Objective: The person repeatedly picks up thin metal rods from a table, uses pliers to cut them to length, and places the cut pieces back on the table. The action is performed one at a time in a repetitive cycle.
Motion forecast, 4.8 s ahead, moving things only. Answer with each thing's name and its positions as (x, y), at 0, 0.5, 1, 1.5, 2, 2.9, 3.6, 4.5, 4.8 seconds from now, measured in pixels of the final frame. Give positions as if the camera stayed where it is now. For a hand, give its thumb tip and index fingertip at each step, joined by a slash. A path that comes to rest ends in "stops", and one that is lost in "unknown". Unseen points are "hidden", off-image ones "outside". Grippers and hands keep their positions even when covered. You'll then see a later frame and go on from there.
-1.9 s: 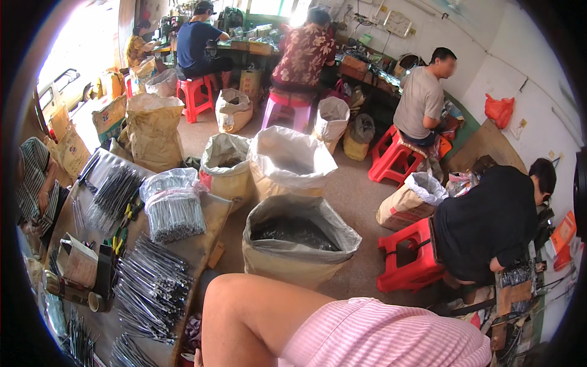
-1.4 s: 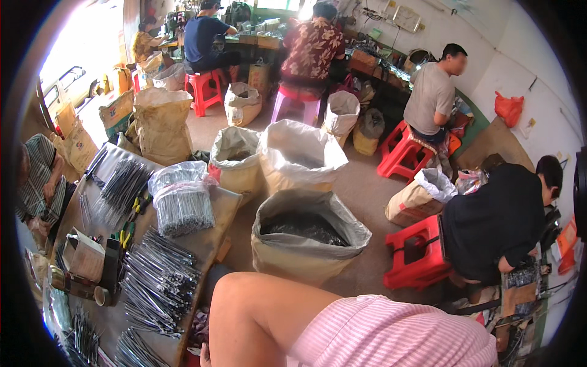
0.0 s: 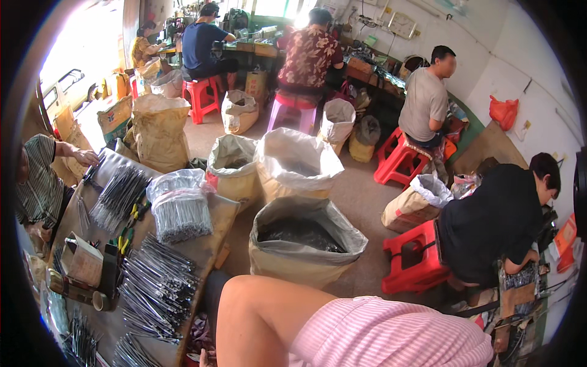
brown-handled pliers: hidden hidden hidden hidden (226, 364) (225, 361) (224, 362) (219, 364) (197, 363)
left hand: (206, 351)/(219, 351) (205, 350)/(219, 351) (205, 350)/(218, 351) (205, 351)/(217, 352) (203, 348)/(211, 350) (206, 347)/(213, 348) (204, 347)/(213, 350) (196, 350)/(211, 354) (167, 350)/(188, 354)

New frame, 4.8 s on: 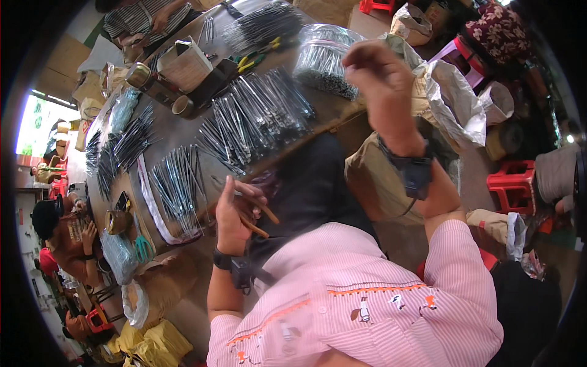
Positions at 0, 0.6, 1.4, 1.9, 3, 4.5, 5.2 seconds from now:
brown-handled pliers: (248, 206) (228, 159) (378, 149) (362, 160) (382, 96) (331, 150) (342, 136)
flat silver metal rod: hidden hidden hidden hidden (212, 171) (266, 167) (270, 176)
left hand: (226, 177)/(246, 193) (233, 145)/(257, 148) (229, 160)/(226, 167) (220, 163)/(220, 164) (209, 190)/(216, 175) (291, 195)/(285, 186) (291, 201)/(287, 187)
right hand: (350, 75)/(347, 64) (270, 196)/(247, 138) (384, 142)/(370, 147) (368, 147)/(355, 150) (364, 98)/(368, 97) (311, 162)/(314, 155) (320, 143)/(322, 134)

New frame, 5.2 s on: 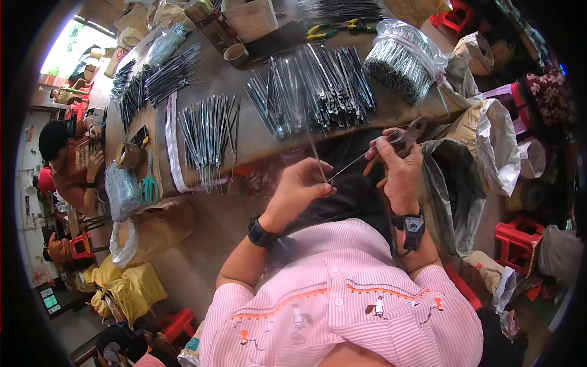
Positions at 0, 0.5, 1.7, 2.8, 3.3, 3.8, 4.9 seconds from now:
brown-handled pliers: (404, 140) (393, 151) (386, 147) (377, 150) (374, 149) (372, 151) (375, 177)
flat silver metal rod: (316, 154) (326, 157) hidden (328, 155) (329, 163) (337, 158) (386, 200)
thin metal wire rod: (358, 160) (356, 169) (356, 171) (352, 172) (352, 176) (349, 175) (376, 161)
left hand: (330, 187)/(330, 172) (338, 193)/(344, 180) (341, 185)/(346, 175) (338, 183)/(347, 171) (338, 188)/(353, 188) (337, 186)/(347, 189) (346, 184)/(353, 178)
right hand: (380, 139)/(384, 131) (375, 151)/(376, 142) (373, 148)/(373, 144) (364, 151)/(364, 151) (361, 154)/(362, 152) (363, 152)/(360, 155) (377, 209)/(365, 184)

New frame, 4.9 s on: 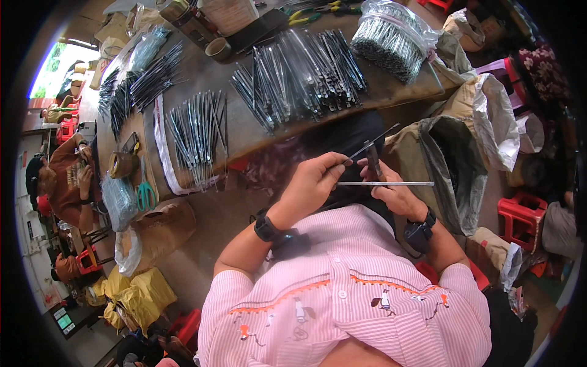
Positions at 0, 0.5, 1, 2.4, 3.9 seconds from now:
brown-handled pliers: (372, 160) (362, 163) (353, 154) (395, 144) (433, 98)
flat silver metal rod: (385, 183) (386, 170) (339, 126) hidden hidden
thin metal wire rod: (371, 143) (365, 142) (338, 123) hidden hidden
left hand: (342, 170)/(349, 163) (346, 169)/(355, 165) (315, 162)/(312, 154) (256, 104)/(258, 104) (261, 158)/(267, 148)
right hand: (376, 192)/(362, 168) (378, 182)/(371, 172) (364, 172)/(356, 161) (394, 157)/(383, 148) (424, 92)/(420, 91)

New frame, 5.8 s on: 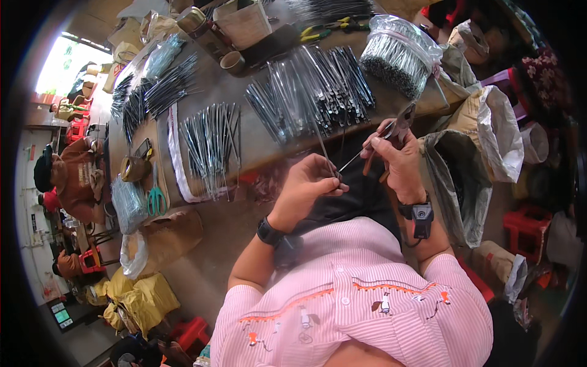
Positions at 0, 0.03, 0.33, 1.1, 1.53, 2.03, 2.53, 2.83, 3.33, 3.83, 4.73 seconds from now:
brown-handled pliers: (398, 128) (400, 129) (395, 137) (388, 142) (380, 142) (394, 137) (381, 143) (378, 144) (379, 144) (388, 143) (376, 169)
flat silver metal rod: (321, 142) (321, 142) (317, 143) (337, 150) (330, 160) (322, 171) (310, 161) (310, 159) (317, 161) (331, 169) (386, 196)
thin metal wire rod: (360, 153) (360, 153) (358, 157) (361, 163) (354, 171) (363, 164) (356, 166) (355, 166) (355, 167) (364, 168) (372, 143)
left hand: (336, 179)/(335, 168) (336, 179)/(335, 168) (339, 177)/(334, 168) (346, 193)/(350, 179) (343, 164)/(345, 172) (353, 177)/(355, 167) (346, 178)/(352, 167) (344, 178)/(351, 167) (344, 178)/(351, 169) (354, 183)/(357, 176) (345, 167)/(353, 157)
right hand: (377, 140)/(378, 129) (378, 139)/(380, 128) (371, 148)/(372, 141) (370, 150)/(367, 143) (362, 156)/(362, 149) (381, 136)/(378, 131) (371, 140)/(367, 140) (369, 141)/(365, 141) (370, 141)/(365, 142) (381, 143)/(372, 143) (381, 198)/(369, 169)

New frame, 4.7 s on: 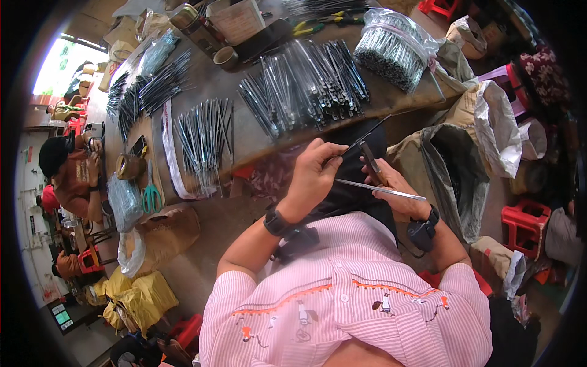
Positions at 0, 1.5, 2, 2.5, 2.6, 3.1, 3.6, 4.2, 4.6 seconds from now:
brown-handled pliers: (371, 162) (368, 145) (392, 146) (426, 113) (427, 107) (432, 102) (436, 102) (424, 101) (381, 128)
flat silver metal rod: hidden hidden hidden (245, 116) (243, 118) (254, 130) (247, 127) (301, 128) (314, 131)
thin metal wire rod: hidden hidden hidden hidden hidden hidden (430, 87) (417, 86) (351, 145)
left hand: (338, 161)/(346, 150) (237, 146)/(229, 148) (255, 139)/(244, 136) (250, 141)/(248, 137) (246, 145)/(246, 139) (253, 154)/(251, 149) (255, 161)/(253, 154) (299, 167)/(302, 157) (332, 164)/(328, 155)
right hand: (375, 192)/(363, 163) (373, 167)/(358, 155) (393, 164)/(380, 154) (425, 115)/(421, 107) (415, 107)/(414, 102) (415, 96)/(420, 96) (436, 90)/(429, 88) (411, 102)/(407, 99) (358, 137)/(361, 132)

